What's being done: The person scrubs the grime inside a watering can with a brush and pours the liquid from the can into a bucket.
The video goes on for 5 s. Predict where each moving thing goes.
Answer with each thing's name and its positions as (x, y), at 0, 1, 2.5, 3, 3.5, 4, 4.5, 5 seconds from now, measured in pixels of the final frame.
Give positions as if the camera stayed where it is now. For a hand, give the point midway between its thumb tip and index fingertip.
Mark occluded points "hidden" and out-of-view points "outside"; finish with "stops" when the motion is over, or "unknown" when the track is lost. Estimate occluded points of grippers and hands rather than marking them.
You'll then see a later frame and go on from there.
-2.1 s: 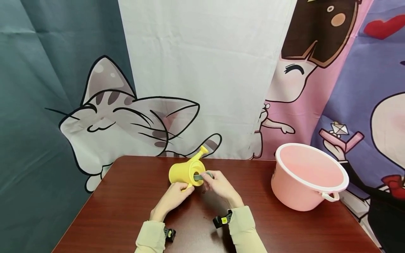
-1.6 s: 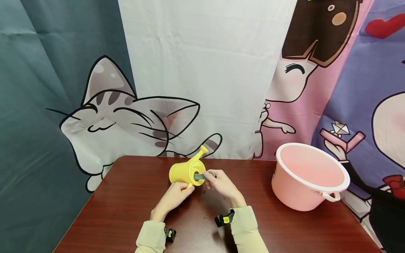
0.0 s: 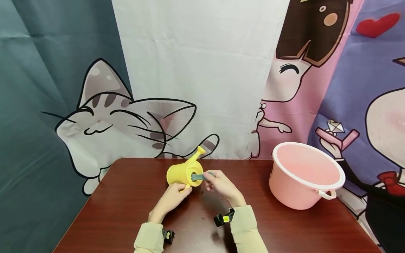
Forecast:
right hand: (204, 180) (199, 183) (197, 183) (202, 178) (199, 180) (195, 182) (204, 179) (201, 181)

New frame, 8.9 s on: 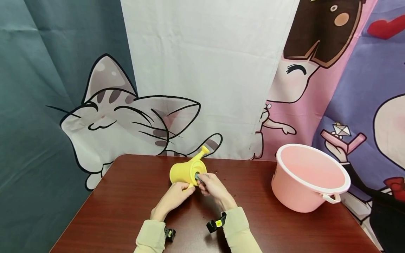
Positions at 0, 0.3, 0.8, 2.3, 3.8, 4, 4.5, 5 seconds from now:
right hand: (197, 181) (201, 181) (207, 180) (205, 181) (205, 180) (204, 180) (197, 181) (200, 180)

